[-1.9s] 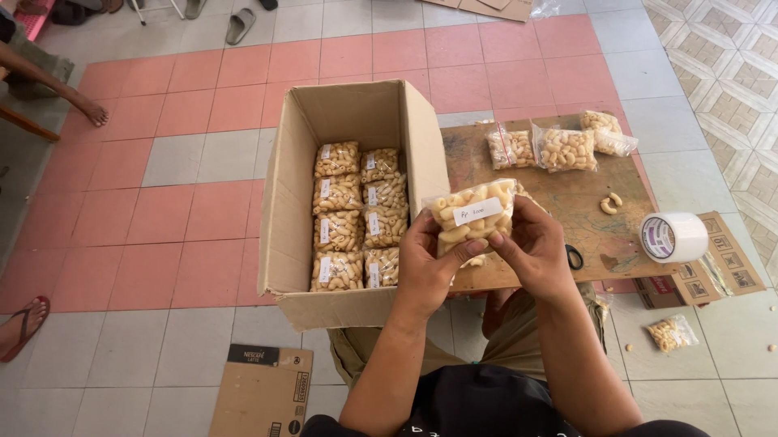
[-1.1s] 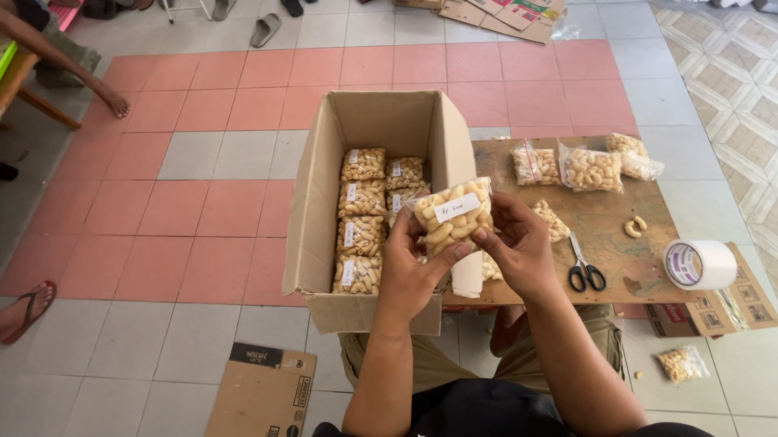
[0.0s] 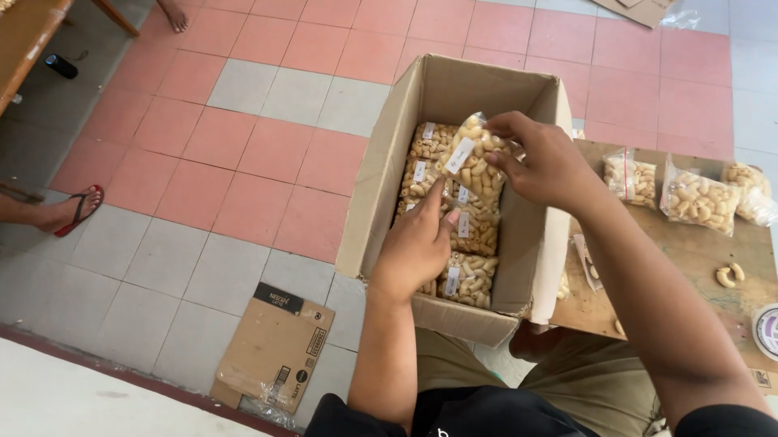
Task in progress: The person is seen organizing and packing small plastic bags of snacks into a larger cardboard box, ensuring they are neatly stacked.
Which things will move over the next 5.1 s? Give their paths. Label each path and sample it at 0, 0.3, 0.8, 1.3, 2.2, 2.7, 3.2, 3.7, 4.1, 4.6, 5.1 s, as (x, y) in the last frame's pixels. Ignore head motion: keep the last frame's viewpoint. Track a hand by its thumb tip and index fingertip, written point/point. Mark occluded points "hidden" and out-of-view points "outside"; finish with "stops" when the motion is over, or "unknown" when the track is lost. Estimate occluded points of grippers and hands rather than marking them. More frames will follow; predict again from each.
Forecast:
labeled clear snack bag: (478, 158) (481, 180) (480, 192) (478, 195) (514, 201) stops
labeled clear snack bag: (591, 261) (591, 261) (591, 261) (591, 261) (591, 261) (621, 247) (631, 247) (618, 283) (618, 284) (654, 283) (651, 292)
left hand: (453, 213)/(437, 181) (439, 214)/(434, 186) (447, 208)/(430, 188) (452, 212)/(434, 192) (635, 282)/(645, 239) (635, 293)/(610, 269) (639, 284)/(646, 257) (630, 286)/(625, 281) (633, 293)/(621, 272) (699, 301)/(689, 292) (734, 314)/(708, 306)
right hand: (489, 156)/(491, 128) (483, 174)/(478, 152) (481, 187)/(478, 162) (488, 196)/(473, 187) (648, 248)/(650, 226) (633, 310)/(643, 279) (656, 282)/(657, 271) (647, 294)/(667, 267) (657, 299)/(659, 284) (714, 290)/(714, 285) (725, 301)/(707, 313)

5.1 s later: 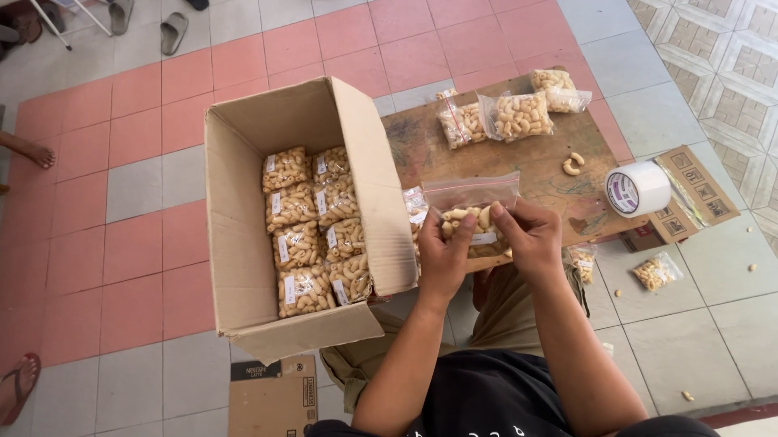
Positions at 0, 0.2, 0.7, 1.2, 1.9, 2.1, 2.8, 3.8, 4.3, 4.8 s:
labeled clear snack bag: (472, 220) (471, 225) (465, 229) (466, 232) (462, 231) (457, 236) (475, 230) (453, 215) stops
left hand: (480, 216)/(474, 216) (474, 219)/(469, 223) (452, 226)/(457, 226) (445, 231)/(450, 226) (461, 251)/(425, 202) (453, 247)/(400, 199) (480, 271)/(438, 230) (456, 245)/(428, 220) (444, 236)/(425, 212) (457, 249)/(431, 219)
right hand: (490, 205)/(487, 220) (484, 213)/(483, 213) (485, 211)/(482, 230) (482, 212)/(486, 234) (448, 249)/(447, 221) (453, 247)/(453, 217) (472, 258)/(488, 199) (454, 235)/(455, 219) (468, 221)/(464, 213) (468, 225)/(468, 211)

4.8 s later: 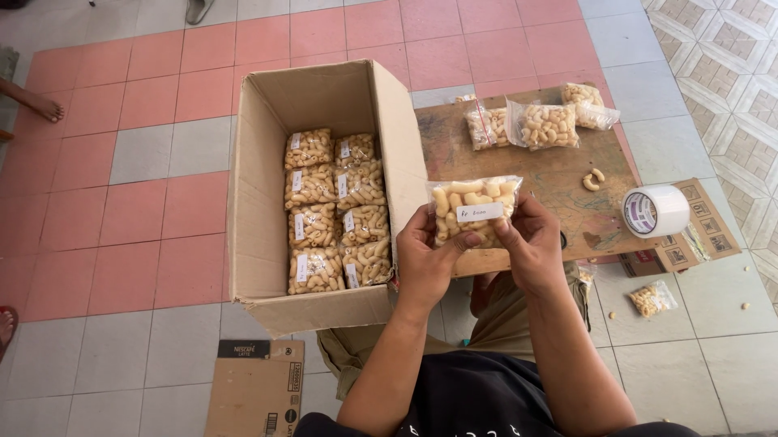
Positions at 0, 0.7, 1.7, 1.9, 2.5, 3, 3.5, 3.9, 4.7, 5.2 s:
left hand: (484, 240)/(459, 208) (482, 236)/(460, 207) (475, 235)/(455, 209) (475, 234)/(456, 209) (476, 229)/(459, 219) (475, 226)/(461, 210) (485, 241)/(457, 199) (472, 235)/(443, 195) (464, 229)/(453, 204) (479, 232)/(456, 207)
right hand: (496, 217)/(496, 205) (495, 212)/(497, 201) (487, 224)/(494, 197) (482, 223)/(495, 181) (502, 217)/(499, 186) (506, 207)/(497, 195) (492, 218)/(495, 198) (485, 231)/(491, 196) (484, 226)/(492, 205) (492, 216)/(489, 206)

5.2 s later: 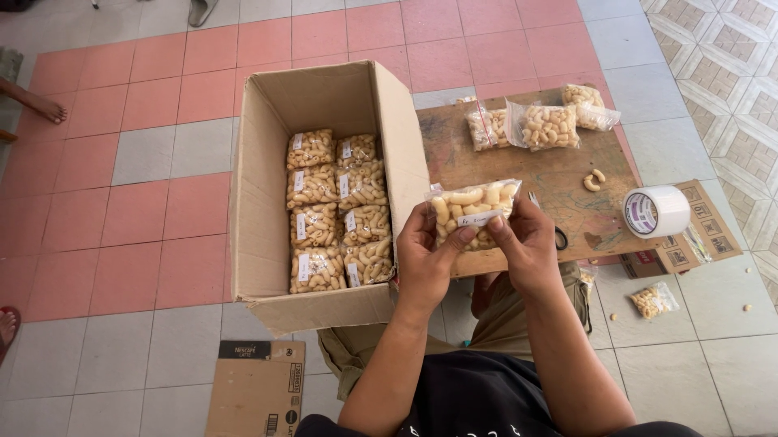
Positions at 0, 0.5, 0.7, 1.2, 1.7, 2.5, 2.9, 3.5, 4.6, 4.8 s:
labeled clear snack bag: (475, 212) (477, 209) (471, 207) (470, 206) (471, 206) (457, 211) (454, 208) (453, 201) (351, 175) (337, 155)
left hand: (479, 232)/(456, 207) (482, 238)/(456, 201) (478, 238)/(454, 202) (471, 232)/(452, 200) (470, 231)/(456, 210) (455, 241)/(438, 210) (451, 233)/(431, 208) (453, 235)/(422, 198) (335, 201)/(335, 204) (318, 200)/(319, 198)
right hand: (492, 216)/(489, 207) (499, 216)/(494, 206) (491, 223)/(487, 210) (492, 221)/(492, 205) (493, 219)/(494, 195) (468, 231)/(472, 212) (471, 227)/(483, 205) (466, 217)/(471, 201) (373, 177)/(380, 147) (358, 156)/(362, 126)

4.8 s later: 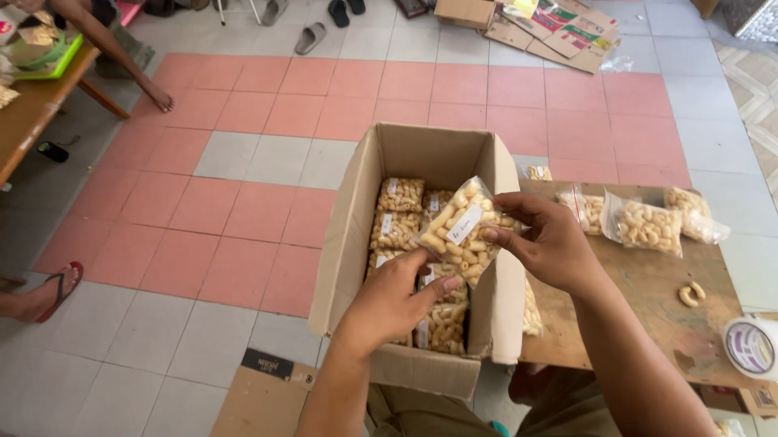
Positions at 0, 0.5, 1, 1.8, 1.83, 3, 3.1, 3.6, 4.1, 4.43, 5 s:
labeled clear snack bag: (467, 229) (447, 200) (451, 203) (449, 200) (449, 200) (460, 207) stops
left hand: (451, 279)/(439, 269) (424, 277)/(413, 269) (438, 257)/(426, 234) (444, 249)/(438, 218) (444, 249)/(438, 218) (509, 276)/(489, 235) (555, 309)/(526, 255) (691, 380)/(634, 320) (671, 332)/(620, 289) (679, 262)/(645, 247) (621, 229)/(596, 217)
right hand: (489, 235)/(495, 203) (452, 199)/(455, 182) (450, 195)/(459, 190) (468, 205)/(460, 195) (470, 207)/(457, 192) (512, 242)/(495, 218) (550, 267)/(537, 238) (673, 342)/(668, 310) (663, 336)/(656, 309) (662, 283)/(664, 259) (628, 257)/(630, 236)

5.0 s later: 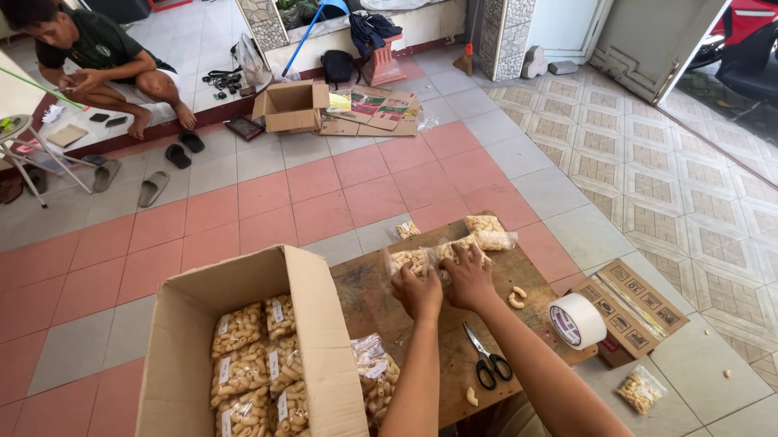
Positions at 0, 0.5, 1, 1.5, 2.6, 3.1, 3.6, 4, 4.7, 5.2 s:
snack bag with red zip strip: (408, 262) (405, 263) (397, 307) (397, 357) (378, 394) stops
plump clear zip snack bag: (458, 252) (455, 261) (446, 300) (445, 334) (445, 361) (445, 370) (453, 380) (458, 383) (445, 386) (448, 391)
clear zip snack bag: (490, 232) (482, 227) (462, 263) (468, 301) (465, 336) stops
left hand: (433, 267)/(413, 264) (441, 264)/(411, 254) (436, 309)/(418, 301) (445, 382)/(420, 348) (442, 405)/(432, 376) (430, 404)/(436, 408) (430, 412)/(436, 413) (443, 424)/(439, 425) (443, 431)/(442, 432) (430, 429)/outside
right hand: (449, 290)/(444, 269) (449, 234)/(466, 214) (437, 300)/(449, 286) (443, 354)/(451, 313) (462, 372)/(461, 389) (454, 382)/(458, 395) (450, 402)/(456, 415) (451, 406)/(449, 419) (453, 405)/(453, 426) (440, 420)/(450, 432)

